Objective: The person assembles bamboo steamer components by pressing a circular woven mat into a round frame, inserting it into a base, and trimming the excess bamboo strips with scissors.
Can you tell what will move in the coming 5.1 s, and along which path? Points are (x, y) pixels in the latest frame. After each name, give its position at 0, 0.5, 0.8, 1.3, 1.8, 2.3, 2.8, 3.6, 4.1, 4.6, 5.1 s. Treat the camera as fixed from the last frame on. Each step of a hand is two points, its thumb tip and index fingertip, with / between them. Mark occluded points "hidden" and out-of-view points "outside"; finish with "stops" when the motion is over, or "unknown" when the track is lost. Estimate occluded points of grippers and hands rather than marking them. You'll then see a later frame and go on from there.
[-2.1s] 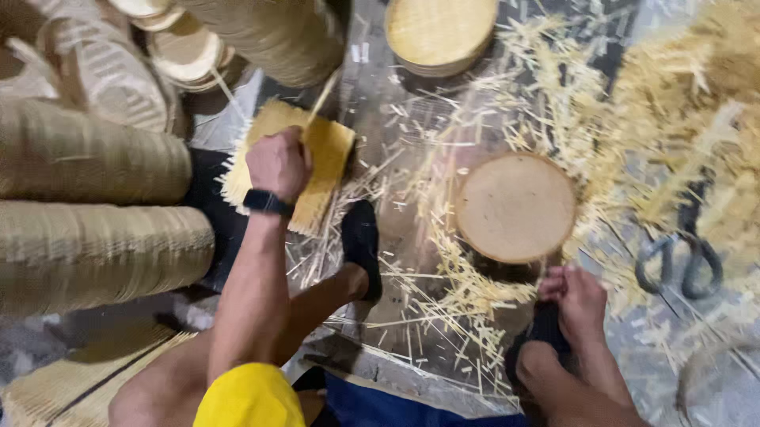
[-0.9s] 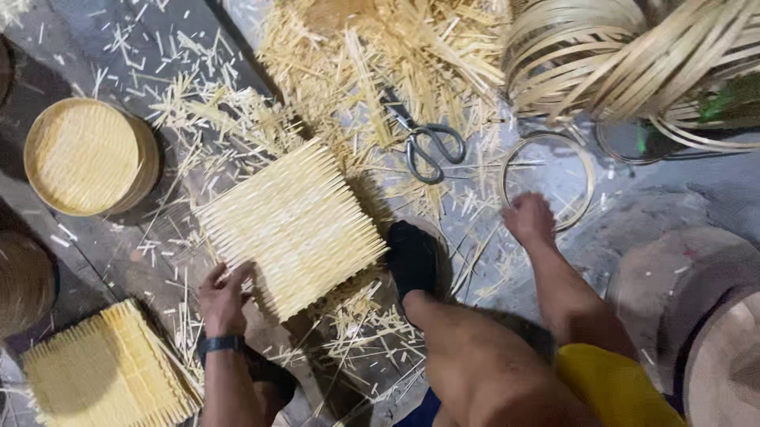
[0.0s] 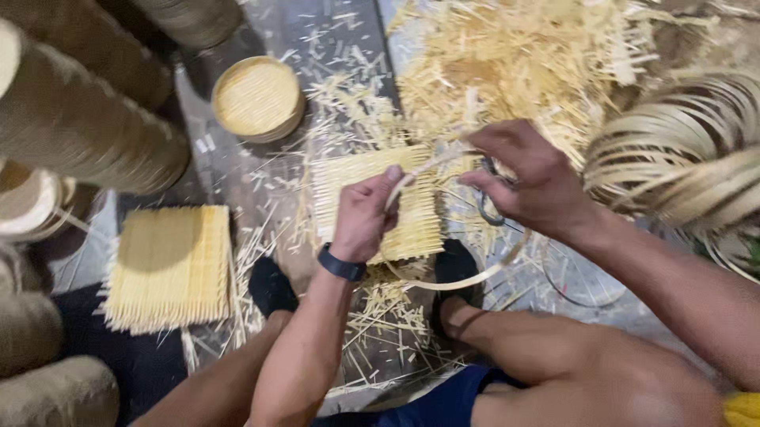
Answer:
woven bamboo mat: (386, 204) (386, 204) (386, 204) (386, 204) (386, 204) (386, 204) (386, 204) (395, 197) (383, 209) (386, 221) (386, 226)
thin bamboo ring: (457, 216) (388, 277) (351, 204) (361, 219) (377, 211) (380, 214) (384, 216) (385, 202) (380, 201) (384, 212) (385, 223)
left hand: (391, 171)/(409, 184) (329, 170)/(350, 219) (306, 185)/(316, 185) (303, 177)/(296, 201) (331, 215)/(327, 209) (339, 226)/(330, 222) (345, 225)/(336, 223) (375, 172)/(373, 164) (373, 163)/(371, 167) (372, 166)/(367, 173) (365, 172)/(355, 190)
right hand: (472, 181)/(476, 146) (355, 213)/(352, 212) (400, 135)/(405, 143) (416, 158)/(436, 185) (422, 199)/(428, 190) (425, 203)/(429, 194) (430, 205)/(438, 201) (369, 269)/(365, 228) (397, 176)/(411, 170) (402, 169)/(411, 184) (478, 144)/(492, 155)

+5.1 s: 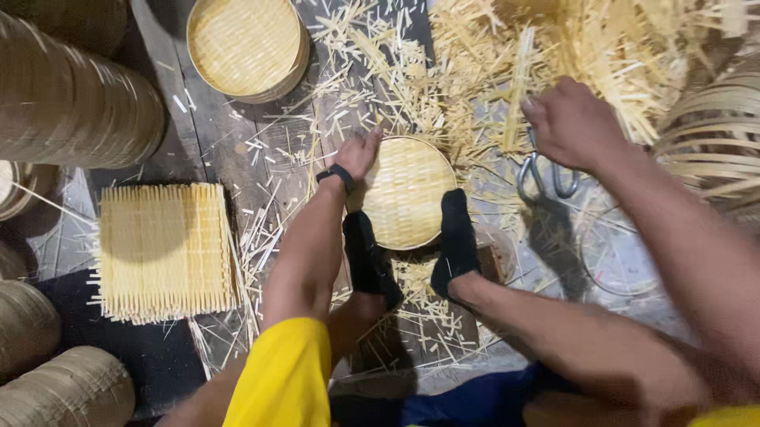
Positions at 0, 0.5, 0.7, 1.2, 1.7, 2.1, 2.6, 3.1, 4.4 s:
woven bamboo mat: (401, 192) (416, 179) (395, 206) (406, 179) (403, 200) (408, 197) (412, 199) (397, 201) (399, 208)
thin bamboo ring: (401, 192) (415, 180) (394, 206) (403, 182) (401, 203) (408, 199) (411, 199) (396, 204) (399, 211)
round wooden mold with handle: hidden (413, 174) (393, 203) (406, 184) (404, 202) (408, 199) (413, 199) (399, 201) (400, 209)
large metal scissors: (545, 168) (542, 161) (534, 159) (544, 227) (460, 200) (468, 187) (474, 173) (467, 173) (459, 172)
left hand: (378, 128)/(366, 146) (414, 236)/(405, 215) (383, 254)/(383, 226) (427, 213)/(384, 157) (416, 227)/(401, 168) (435, 198)/(386, 163) (420, 223)/(407, 163) (430, 198)/(391, 171) (420, 243)/(434, 213)
right hand: (531, 103)/(544, 117) (545, 200)/(560, 194) (525, 197)/(553, 174) (528, 248)/(533, 259) (443, 206)/(457, 227) (481, 201)/(498, 179) (490, 183)/(493, 176) (477, 187)/(493, 167) (486, 174)/(489, 174)

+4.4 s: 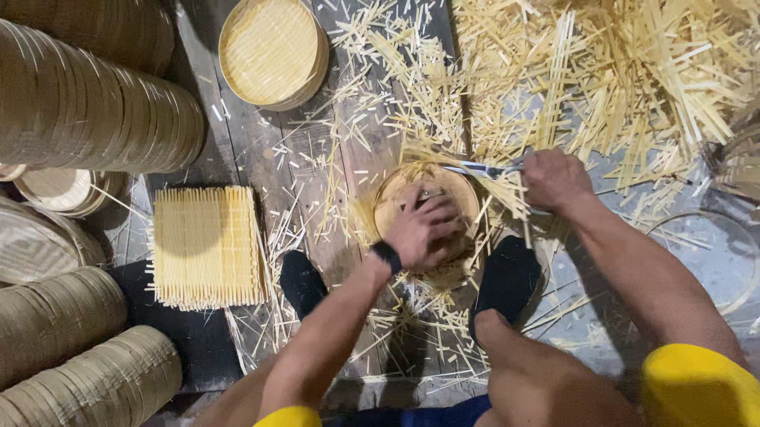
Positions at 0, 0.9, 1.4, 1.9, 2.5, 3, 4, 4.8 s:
woven bamboo mat: (425, 213) (432, 212) (430, 205) (435, 209) (436, 212) (440, 217) (445, 231) (436, 207)
thin bamboo ring: (426, 216) (432, 213) (430, 205) (435, 209) (436, 212) (440, 217) (445, 231) (436, 207)
round wooden mold with handle: (427, 213) (434, 214) (431, 208) (434, 211) (435, 214) (430, 221) (443, 230) (437, 202)
large metal scissors: (499, 173) (489, 171) (480, 168) (492, 170) (495, 175) (590, 146) stops
left hand: (448, 251)/(464, 220) (433, 248)/(436, 184) (455, 227)/(438, 176) (450, 239)/(464, 207) (446, 241)/(460, 232) (419, 172)/(415, 175) (397, 224)/(391, 221) (407, 237)/(404, 237)
right hand: (530, 177)/(535, 176) (529, 168)/(533, 163) (516, 163)/(520, 160) (533, 174)/(538, 173) (523, 159)/(534, 177) (541, 203)/(553, 200) (491, 227)/(495, 225) (481, 225)/(494, 220)

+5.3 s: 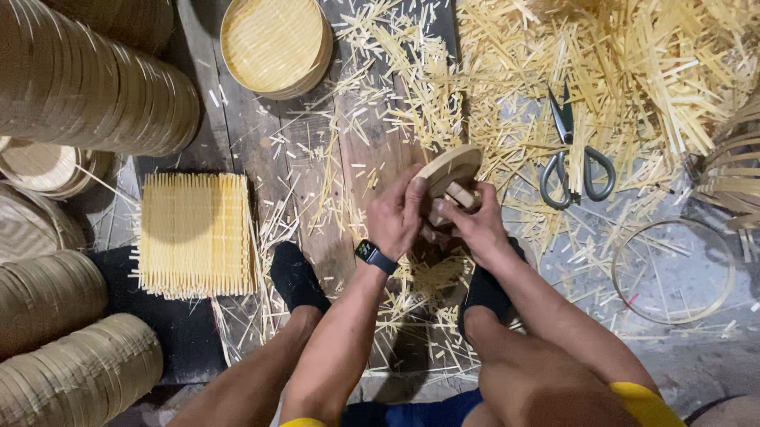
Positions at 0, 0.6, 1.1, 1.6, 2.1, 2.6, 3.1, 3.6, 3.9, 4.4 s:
woven bamboo mat: (444, 170) (397, 198) (396, 136) (274, 24) (280, 32) stops
woven bamboo mat: (195, 234) (195, 234) (195, 234) (195, 234) (195, 234) (195, 234) (195, 234) (193, 223) (185, 224) (281, 164)
thin bamboo ring: (444, 170) (397, 198) (396, 136) (274, 24) (280, 32) stops
round wooden mold with handle: (452, 181) (529, 207) (542, 206) (566, 210) (500, 194) (407, 177) (408, 184) stops
left hand: (419, 180)/(417, 166) (354, 161)/(355, 163) (398, 207)/(405, 184) (298, 92)/(300, 68) (334, 101)/(320, 93) (361, 164)/(358, 154) (259, 219)/(223, 215) (255, 229)/(227, 216) (246, 235)/(226, 210) (303, 221)/(307, 198)
right hand: (439, 204)/(464, 185) (564, 221)/(547, 206) (568, 222)/(560, 196) (594, 224)/(596, 201) (546, 201)/(516, 188) (448, 183)/(444, 178) (496, 203)/(485, 209) (502, 208)/(490, 210) (501, 210)/(490, 211) (498, 190)/(483, 196)

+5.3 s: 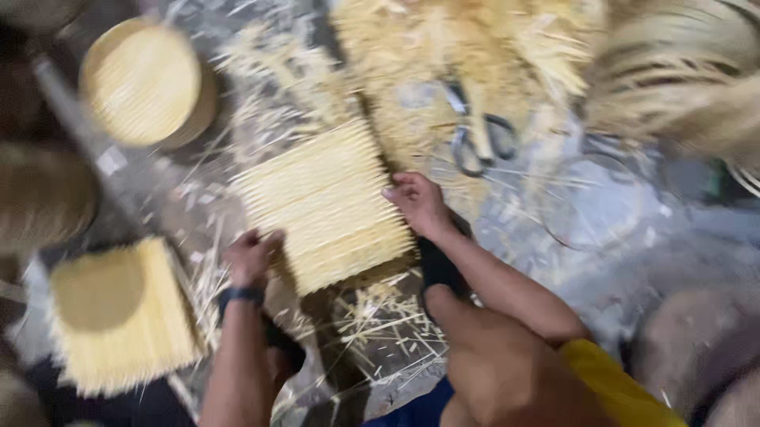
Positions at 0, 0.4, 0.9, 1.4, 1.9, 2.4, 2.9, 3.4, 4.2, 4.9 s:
woven bamboo mat: (324, 205) (330, 212) (330, 212) (330, 212) (330, 212) (330, 212) (330, 212) (330, 212) (330, 212) (340, 200)
thin bamboo ring: (590, 199) (597, 205) (430, 182) (390, 304) (272, 177) (323, 247) (340, 212) (339, 215) (343, 216) (348, 210)
left hand: (280, 232)/(269, 233) (245, 226)/(205, 221) (311, 171)/(342, 160) (239, 225)/(302, 287) (155, 245)/(181, 240) (219, 225)/(228, 247) (278, 236)/(270, 229) (282, 237)/(273, 233) (285, 237)/(280, 235) (314, 176)/(314, 173)
right hand: (394, 192)/(401, 181) (562, 237)/(563, 235) (521, 223)/(510, 206) (286, 302)/(299, 289) (352, 156)/(343, 181) (342, 188)/(372, 222) (375, 198)/(374, 186) (378, 200)/(381, 191) (384, 199)/(390, 190) (331, 283)/(314, 254)

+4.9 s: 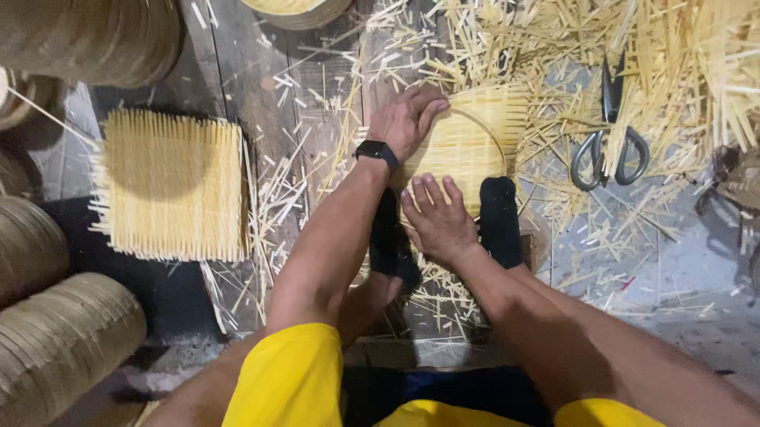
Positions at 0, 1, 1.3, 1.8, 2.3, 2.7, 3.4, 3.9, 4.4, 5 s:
woven bamboo mat: (457, 145) (447, 157) (430, 183) (428, 171) (443, 162) (431, 159) (448, 162) (451, 162) (451, 162) (461, 170)
thin bamboo ring: (449, 157) (447, 158) (429, 186) (427, 174) (440, 164) (430, 162) (448, 162) (451, 164) (451, 162) (461, 170)
round wooden mold with handle: hidden hidden (431, 177) (434, 172) (443, 166) (433, 161) (453, 161) (455, 164) (453, 164) (463, 173)
large metal scissors: (609, 133) (609, 133) (609, 133) (609, 133) (591, 150) (500, 182) (524, 163) (524, 143) (529, 142) (518, 137)
left hand: (444, 105)/(439, 101) (450, 135)/(435, 95) (411, 238)/(425, 224) (455, 205)/(431, 132) (451, 209)/(478, 128) (445, 179)/(417, 120) (487, 170)/(444, 120) (477, 191)/(463, 127) (466, 195)/(475, 143) (462, 201)/(477, 131)
right hand: (405, 228)/(404, 192) (678, 134)/(698, 145) (577, 186)/(608, 178) (759, 50)/(753, 43) (571, 177)/(568, 174) (486, 191)/(494, 207) (534, 175)/(548, 168) (522, 151)/(545, 143) (546, 158)/(549, 150) (540, 152)/(552, 140)

